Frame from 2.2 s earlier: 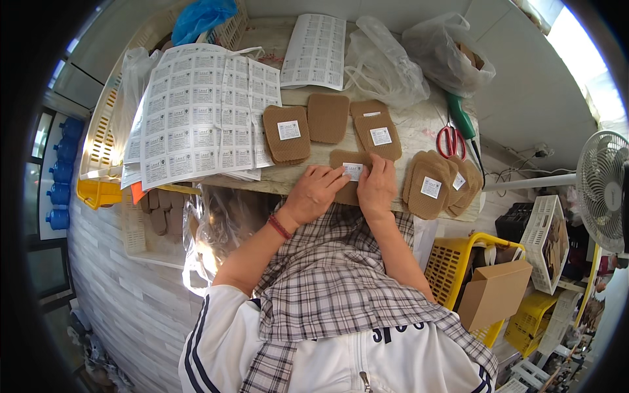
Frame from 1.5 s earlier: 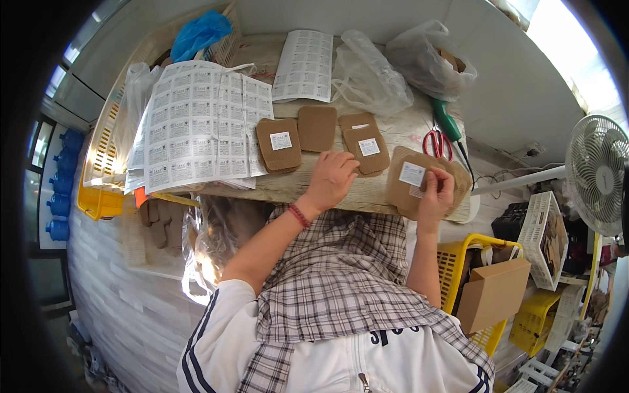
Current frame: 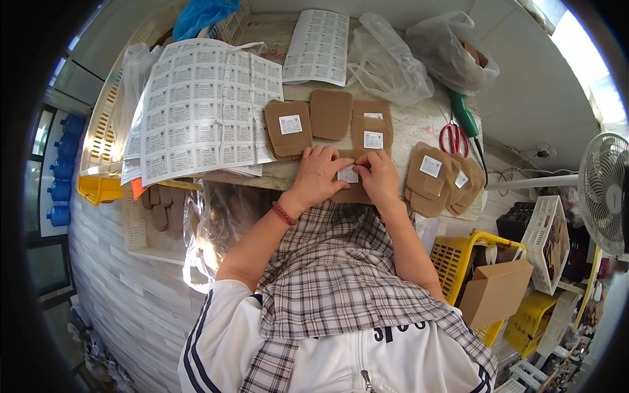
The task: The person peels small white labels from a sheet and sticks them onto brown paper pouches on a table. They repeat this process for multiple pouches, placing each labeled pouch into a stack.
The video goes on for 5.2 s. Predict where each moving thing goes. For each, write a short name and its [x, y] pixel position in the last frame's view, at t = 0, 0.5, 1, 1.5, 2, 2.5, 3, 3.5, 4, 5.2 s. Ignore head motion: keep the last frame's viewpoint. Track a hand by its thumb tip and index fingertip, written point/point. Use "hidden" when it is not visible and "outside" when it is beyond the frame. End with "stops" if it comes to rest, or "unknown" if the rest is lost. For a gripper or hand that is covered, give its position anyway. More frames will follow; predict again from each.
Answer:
brown rounded pouch: [348, 177] [349, 177] [350, 176] [348, 177] [348, 177] [348, 177] [348, 177] [365, 178] [422, 179] [424, 179]
brown rounded pouch: [372, 138] [372, 138] [372, 138] [372, 138] [372, 138] [372, 138] [372, 138] [372, 138] [370, 146] [347, 182]
small white label: [348, 174] [347, 182] [354, 170] [350, 173] [350, 173] [347, 173] [349, 173] [366, 174] [421, 175] [425, 175]
small white label: [374, 140] [374, 140] [374, 140] [374, 140] [374, 140] [374, 140] [374, 140] [374, 140] [370, 145] [347, 179]
left hand: [345, 187]/[351, 163] [344, 187]/[352, 162] [337, 192]/[342, 180] [334, 194]/[339, 184] [333, 193]/[338, 180] [332, 193]/[342, 180] [331, 191]/[344, 179] [334, 178]/[340, 165] [358, 171]/[364, 165] [346, 190]/[354, 165]
right hand: [357, 168]/[362, 165] [360, 182]/[364, 181] [365, 163]/[369, 165] [360, 166]/[365, 167] [360, 167]/[364, 166] [358, 170]/[361, 160] [368, 173]/[373, 166] [386, 175]/[391, 172] [424, 176]/[430, 170] [359, 174]/[363, 173]

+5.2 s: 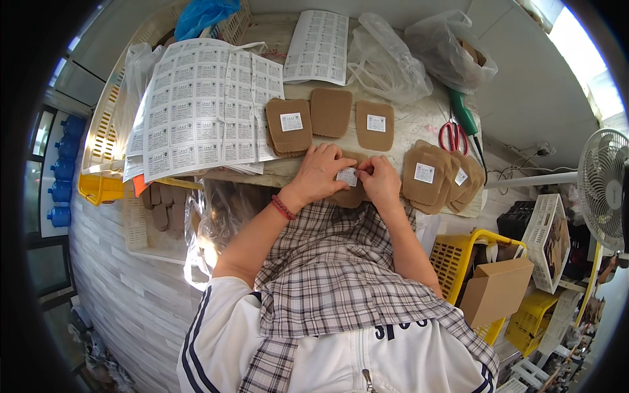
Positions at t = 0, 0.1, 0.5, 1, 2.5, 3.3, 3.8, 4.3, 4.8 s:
brown rounded pouch: [347, 180] [347, 179] [347, 179] [349, 176] [346, 174] [407, 174] [428, 171] stops
brown rounded pouch: [374, 126] [374, 126] [374, 126] [374, 126] [374, 126] [374, 126] [366, 169] [362, 171] [361, 168]
small white label: [347, 177] [347, 176] [345, 184] [351, 169] [348, 169] [409, 169] [430, 167] stops
small white label: [376, 123] [376, 123] [376, 123] [376, 123] [376, 123] [376, 123] [362, 165] [361, 169] [369, 186]
left hand: [346, 188]/[354, 163] [346, 188]/[354, 163] [344, 189]/[354, 162] [334, 188]/[338, 176] [331, 187]/[340, 174] [354, 158]/[362, 146] [342, 189]/[347, 181] [354, 179]/[366, 159] [352, 179]/[363, 159]
right hand: [359, 173]/[363, 171] [359, 172]/[364, 171] [360, 189]/[362, 187] [365, 165]/[368, 165] [359, 167]/[362, 159] [428, 165]/[431, 161] [371, 169]/[376, 162] [369, 169]/[376, 165] [383, 179]/[386, 179]

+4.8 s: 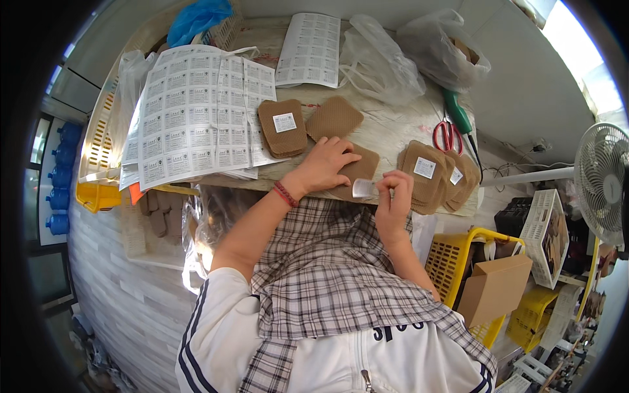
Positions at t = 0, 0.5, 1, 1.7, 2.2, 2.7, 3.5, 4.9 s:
brown rounded pouch: [355, 171] [356, 169] [356, 170] [356, 170] [356, 168] [396, 168] [423, 167] [423, 167]
brown rounded pouch: [283, 126] [283, 126] [283, 126] [283, 126] [283, 126] [284, 126] [316, 148] [344, 179]
small white label: [364, 189] [360, 164] [360, 164] [358, 164] [358, 163] [399, 164] [423, 163] [423, 163]
small white label: [284, 122] [284, 122] [284, 122] [284, 122] [284, 122] [286, 123] [318, 146] [357, 175]
left hand: [348, 181]/[358, 161] [340, 185]/[345, 175] [340, 185]/[348, 172] [340, 186]/[351, 171] [334, 169]/[345, 155] [300, 147]/[301, 131] [321, 169]/[319, 167] [340, 187]/[341, 166]
right hand: [378, 181]/[380, 181] [372, 161]/[375, 159] [373, 161]/[375, 160] [367, 164]/[371, 156] [370, 162]/[375, 147] [410, 159]/[413, 155] [364, 172]/[365, 165] [366, 172]/[370, 172]

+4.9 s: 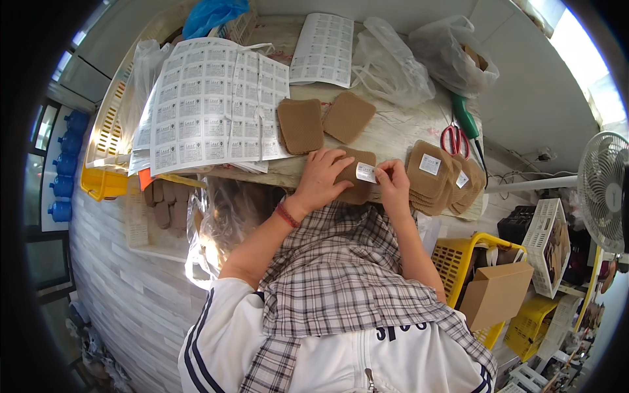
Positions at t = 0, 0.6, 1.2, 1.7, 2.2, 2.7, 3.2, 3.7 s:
brown rounded pouch: [353, 176] [353, 175] [353, 175] [352, 174] [350, 172] [403, 173] [378, 180] [370, 170]
small white label: [366, 173] [355, 170] [355, 169] [355, 171] [352, 168] [406, 169] [378, 175] [370, 164]
left hand: [348, 185]/[350, 164] [341, 182]/[343, 176] [340, 183]/[345, 171] [338, 183]/[349, 173] [337, 178]/[348, 168] [342, 169]/[346, 158] [361, 161]/[371, 161] [349, 154]/[360, 152]
right hand: [374, 171]/[378, 172] [365, 165]/[371, 165] [365, 166]/[370, 166] [365, 169]/[371, 161] [365, 168]/[372, 160] [419, 167]/[424, 165] [390, 169]/[395, 165] [380, 159]/[385, 156]

